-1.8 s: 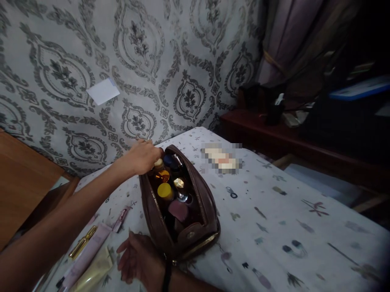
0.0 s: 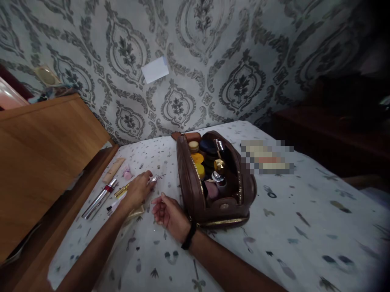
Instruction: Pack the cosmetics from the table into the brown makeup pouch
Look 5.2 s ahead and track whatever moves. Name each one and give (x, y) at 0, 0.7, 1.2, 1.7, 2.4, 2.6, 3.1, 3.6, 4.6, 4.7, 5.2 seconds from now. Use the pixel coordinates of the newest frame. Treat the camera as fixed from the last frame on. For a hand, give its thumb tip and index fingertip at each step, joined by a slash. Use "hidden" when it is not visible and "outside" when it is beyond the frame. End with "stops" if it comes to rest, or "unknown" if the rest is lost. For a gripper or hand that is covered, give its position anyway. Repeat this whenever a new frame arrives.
gold cosmetic tube: (123, 191) (123, 191) (124, 187) (121, 182) (146, 200) (148, 203) (149, 202) (153, 200) (150, 201) stops
left hand: (154, 181)/(152, 179) (152, 189)/(150, 188) (127, 185)/(123, 188) (123, 182)/(122, 182) (144, 200)/(144, 188) (143, 203)/(143, 193) (144, 202)/(144, 195) (145, 189)/(149, 188) (133, 190)/(144, 190) (135, 192)/(145, 188) (135, 190)/(140, 199)
right hand: (160, 188)/(154, 203) (157, 191)/(153, 203) (157, 192)/(152, 204) (158, 193)/(151, 206) (157, 195)/(152, 205) (156, 192)/(153, 204) (156, 193)/(153, 203) (159, 196)/(150, 205) (151, 199)/(151, 204) stops

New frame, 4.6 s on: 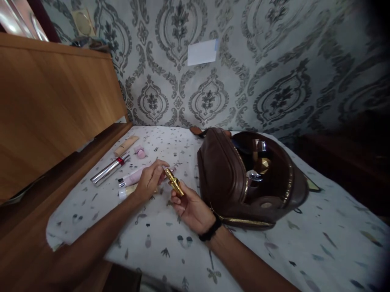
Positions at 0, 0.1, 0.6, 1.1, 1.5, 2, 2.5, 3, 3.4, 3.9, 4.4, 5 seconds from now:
left hand: (162, 166)/(169, 170) (165, 168)/(171, 168) (164, 165)/(163, 177) (169, 171)/(171, 172) (170, 173)/(173, 171) (170, 172)/(171, 173) (171, 172)/(172, 175) (171, 172)/(171, 176) (169, 170)/(167, 176) (166, 165)/(165, 173) (165, 165)/(167, 171) (164, 164)/(167, 171)

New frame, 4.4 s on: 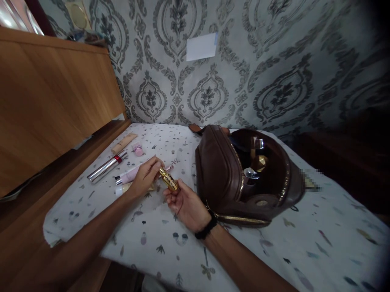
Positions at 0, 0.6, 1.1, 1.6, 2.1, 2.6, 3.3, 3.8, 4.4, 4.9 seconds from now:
gold cosmetic tube: (168, 179) (167, 179) (170, 178) (179, 166) (265, 127) hidden hidden hidden hidden hidden
left hand: (161, 162)/(164, 168) (160, 161)/(164, 168) (165, 162)/(165, 167) (176, 148)/(172, 152) (275, 105)/(262, 107) unknown

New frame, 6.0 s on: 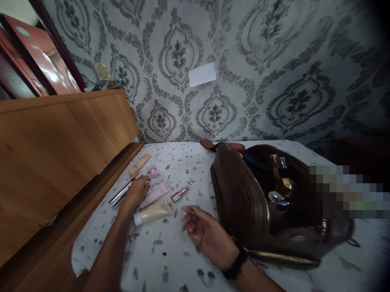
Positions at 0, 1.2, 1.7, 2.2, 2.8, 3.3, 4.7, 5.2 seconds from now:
left hand: (148, 182)/(151, 181) (260, 160)/(260, 159) (269, 172)/(265, 164) (271, 175)/(268, 167) (271, 190)/(277, 180) (273, 199)/(266, 185) (208, 166)/(206, 168) (144, 176)/(145, 176)

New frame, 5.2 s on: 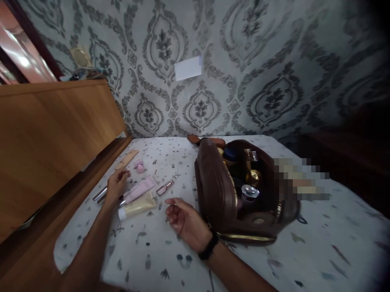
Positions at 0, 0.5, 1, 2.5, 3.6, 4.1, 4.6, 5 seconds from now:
small pink lip gloss: (165, 188) (165, 188) (165, 188) (162, 194) (162, 195) (164, 190) (161, 191) (158, 179)
left hand: (129, 172)/(130, 172) (134, 182)/(137, 183) (132, 189)/(133, 188) (164, 195)/(165, 193) unknown
right hand: (173, 199)/(167, 202) (171, 200)/(166, 203) (170, 201)/(165, 202) (176, 193)/(170, 199) (173, 196)/(172, 202) (171, 202)/(168, 194) (173, 202)/(172, 201) (175, 200)/(170, 200)

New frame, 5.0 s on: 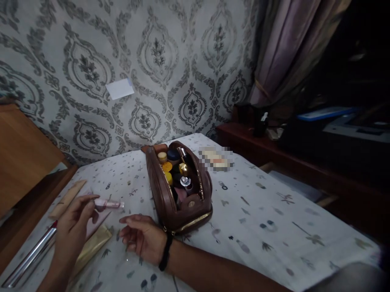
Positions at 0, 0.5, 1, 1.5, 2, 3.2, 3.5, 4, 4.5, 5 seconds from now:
small pink lip gloss: (108, 204) (165, 152) hidden hidden hidden hidden hidden hidden hidden hidden
left hand: (95, 199)/(98, 196) (161, 145)/(162, 144) (170, 156)/(173, 156) (170, 160)/(173, 158) (169, 167)/(172, 165) (88, 212)/(90, 209) (67, 216)/(73, 214) (71, 228)/(72, 225) (73, 231)/(75, 226) (69, 224)/(74, 221)
right hand: (124, 219)/(122, 221) (125, 222)/(123, 222) (126, 221)/(123, 222) (124, 221)/(123, 223) (125, 221)/(123, 223) (122, 224)/(119, 227) (110, 238)/(111, 241) (103, 281)/outside (86, 258)/(82, 266) (89, 247)/(89, 251)

